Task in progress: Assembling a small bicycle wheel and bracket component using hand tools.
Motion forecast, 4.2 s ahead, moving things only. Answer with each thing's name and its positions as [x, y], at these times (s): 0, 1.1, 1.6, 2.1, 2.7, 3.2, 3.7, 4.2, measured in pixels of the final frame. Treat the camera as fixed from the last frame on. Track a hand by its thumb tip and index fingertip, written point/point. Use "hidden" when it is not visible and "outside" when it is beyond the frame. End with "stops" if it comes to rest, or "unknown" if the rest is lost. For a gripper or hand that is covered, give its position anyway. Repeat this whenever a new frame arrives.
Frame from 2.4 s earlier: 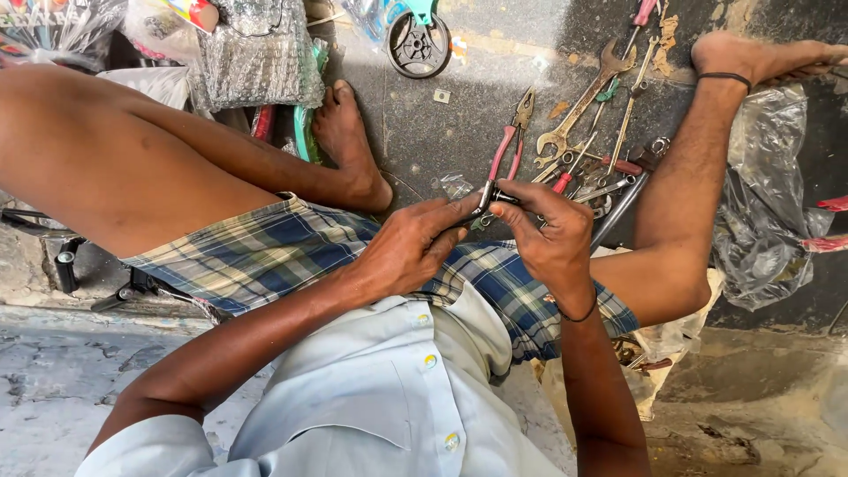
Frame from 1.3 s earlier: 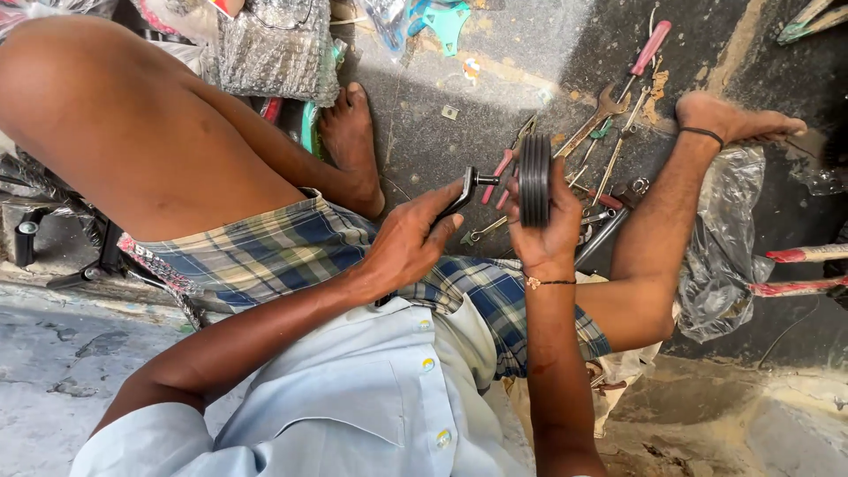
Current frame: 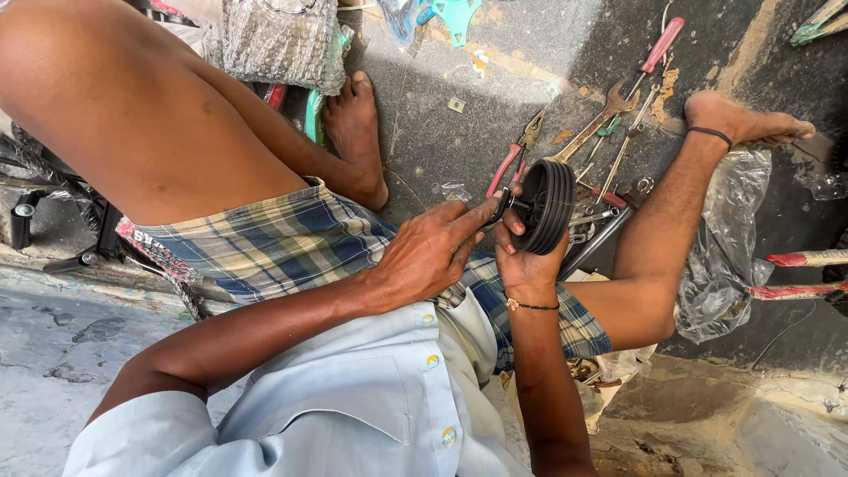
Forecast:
black plastic training wheel: [545, 207] [423, 139] [497, 166] [538, 191] [537, 196] [511, 181] [543, 204] [541, 207]
black metal bracket with axle: [498, 209] [394, 261] hidden hidden hidden hidden hidden hidden
small metal washer: hidden hidden hidden [524, 199] [513, 202] [489, 186] [525, 210] hidden
left hand: [477, 241]/[494, 197] [423, 194]/[412, 173] [491, 224]/[464, 199] [519, 245]/[493, 202] [509, 249]/[487, 212] [490, 239]/[469, 208] [511, 229]/[491, 217] [508, 221]/[484, 227]
right hand: [554, 201]/[533, 181] [528, 162]/[559, 157] [526, 142]/[533, 141] [528, 198]/[527, 188] [570, 163]/[573, 153] [509, 145]/[519, 136] [561, 206]/[564, 193] [538, 208]/[546, 202]

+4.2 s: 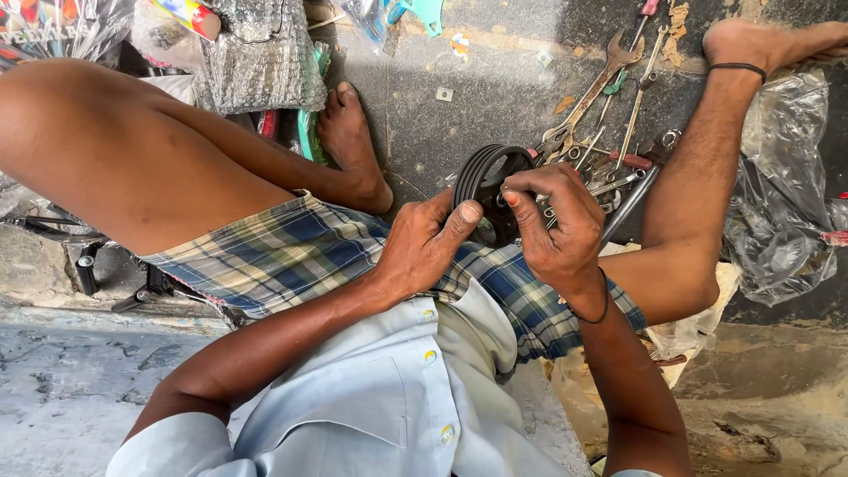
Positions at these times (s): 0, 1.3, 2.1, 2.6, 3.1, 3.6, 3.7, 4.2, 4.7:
black plastic training wheel: [492, 191] [468, 175] [477, 182] [473, 199] [471, 194] [536, 152] [537, 151] [534, 154] [503, 129]
black metal bracket with axle: hidden hidden [420, 260] [422, 263] [433, 202] [447, 127] [448, 124] [438, 122] hidden
pink-handled pliers: hidden [526, 144] [574, 181] [556, 176] [552, 174] [528, 252] [533, 252] [530, 252] [550, 200]
small metal washer: hidden [471, 179] [478, 186] [472, 204] [472, 200] hidden hidden hidden hidden
thin metal cotter pin: hidden [479, 182] [489, 186] [482, 206] [482, 202] hidden hidden hidden [503, 148]
left hand: [476, 209]/[470, 218] [458, 177]/[461, 157] [456, 183]/[458, 145] [455, 198]/[460, 151] [458, 199]/[459, 138] [507, 178]/[522, 107] [507, 179]/[525, 112] [505, 185]/[528, 124] [488, 154]/[490, 86]
right hand: [507, 190]/[514, 182] [507, 171]/[518, 178] [549, 242]/[560, 219] [508, 238]/[531, 204] [519, 227]/[528, 210] [548, 303]/[516, 297] [548, 298]/[516, 289] [539, 292]/[515, 290] [574, 266]/[588, 247]

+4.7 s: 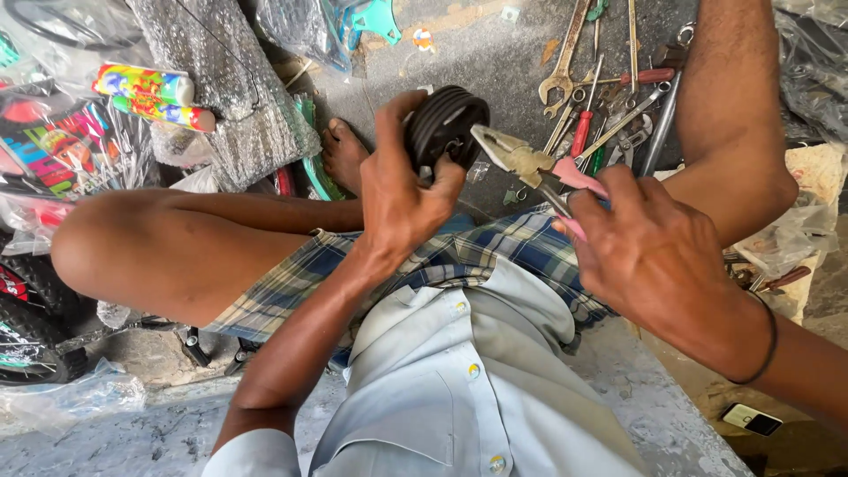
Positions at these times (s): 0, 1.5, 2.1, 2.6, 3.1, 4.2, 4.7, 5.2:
black plastic training wheel: [447, 127] [297, 181] [355, 191] [448, 206] [498, 241] [522, 290] [515, 266] [497, 244]
black metal bracket with axle: hidden [386, 238] [373, 256] hidden hidden [439, 270] hidden hidden
teal plastic hub cap: [376, 20] [376, 20] [405, 7] [456, 233] [501, 266] [515, 313] [515, 297] [487, 270]
pink-handled pliers: [541, 170] [479, 65] [489, 89] [496, 109] stops
small metal washer: hidden [298, 182] [356, 190] hidden hidden hidden hidden hidden
thin metal cotter pin: [454, 144] hidden hidden [459, 219] hidden hidden hidden hidden
left hand: [443, 156]/[417, 94] [287, 196]/[269, 165] [304, 195]/[334, 194] [422, 244]/[433, 216] [519, 299]/[479, 234] [529, 345]/[503, 268] [507, 303]/[495, 251] [474, 303]/[456, 232]
right hand: [577, 232]/[588, 207] [465, 101]/[487, 87] [422, 32]/[424, 21] [512, 239]/[514, 206] [542, 273]/[559, 226] [580, 285]/[563, 235] [570, 261]/[559, 221] [552, 261]/[536, 206]

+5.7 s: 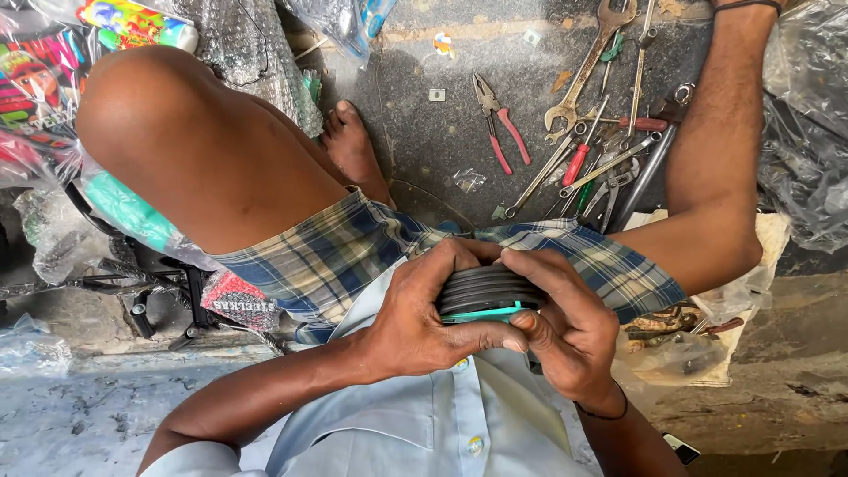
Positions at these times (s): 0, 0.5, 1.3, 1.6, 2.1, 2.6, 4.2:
black plastic training wheel: [488, 291] [487, 263] [476, 286] [480, 262] outside [375, 412] [313, 237]
black metal bracket with axle: hidden hidden hidden hidden hidden [306, 181] [348, 112]
teal plastic hub cap: [485, 314] [515, 278] [482, 303] [491, 281] hidden hidden hidden
left hand: [515, 351]/[478, 280] [510, 295]/[471, 257] [501, 334]/[472, 281] [507, 321]/[467, 260] [59, 254]/[2, 279] outside/[272, 446] [167, 257]/[160, 251]
right hand: [517, 316]/[514, 255] [518, 283]/[532, 227] [494, 301]/[498, 257] [505, 286]/[518, 232] [506, 108]/[507, 104] [489, 406]/[522, 287] [643, 336]/[732, 285]

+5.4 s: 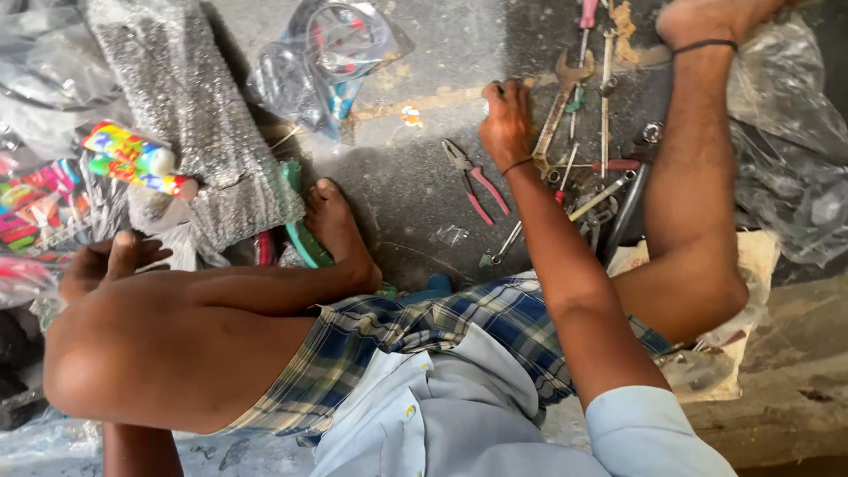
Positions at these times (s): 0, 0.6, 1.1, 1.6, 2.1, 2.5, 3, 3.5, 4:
clear blue-printed bag of wheel parts: [325, 64] [233, 13] [218, 48] [198, 93] [263, 164] [268, 145] [319, 168] [393, 164] [402, 165]
small crumpled clear plastic bag: hidden [724, 280] [719, 299] stops
left hand: [147, 239]/[149, 244] [214, 66]/[235, 100] unknown
right hand: [498, 113]/[491, 93] [723, 273]/[729, 261] [656, 244]/[668, 239] [627, 276]/[640, 259] [648, 248]/[655, 247] [612, 281]/[633, 277] [704, 285]/[721, 280] [400, 229]/[400, 197] [400, 204]/[404, 193]

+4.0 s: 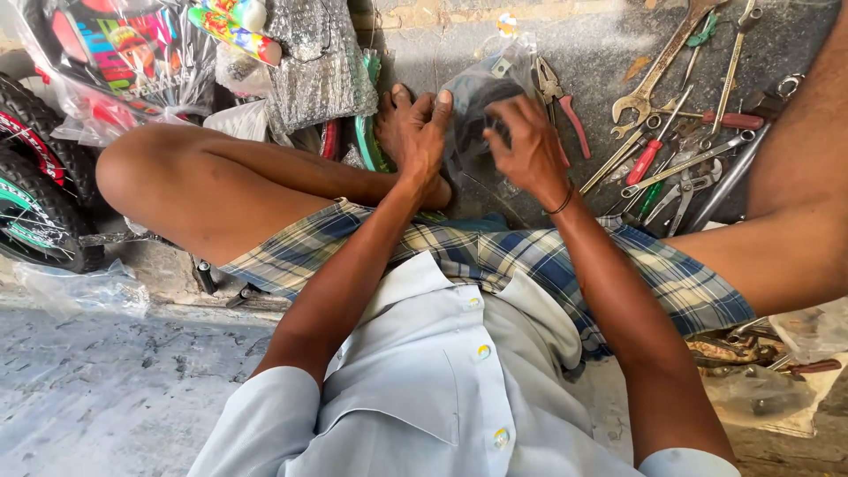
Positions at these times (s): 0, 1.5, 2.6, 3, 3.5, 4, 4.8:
clear blue-printed bag of wheel parts: [485, 117] [491, 125] [486, 129] [500, 117] [511, 95] [500, 99] [490, 99]
left hand: [448, 94]/[439, 121] [474, 128]/[468, 138] [462, 115]/[463, 110] [471, 140]/[474, 125] [486, 135]/[506, 107] [455, 126]/[477, 115] [427, 113]/[431, 99]
right hand: [490, 123]/[498, 112] [511, 117]/[513, 114] [487, 130]/[487, 116] [514, 103]/[520, 99] [513, 95]/[518, 91] [532, 94]/[520, 84] [582, 111]/[588, 106]

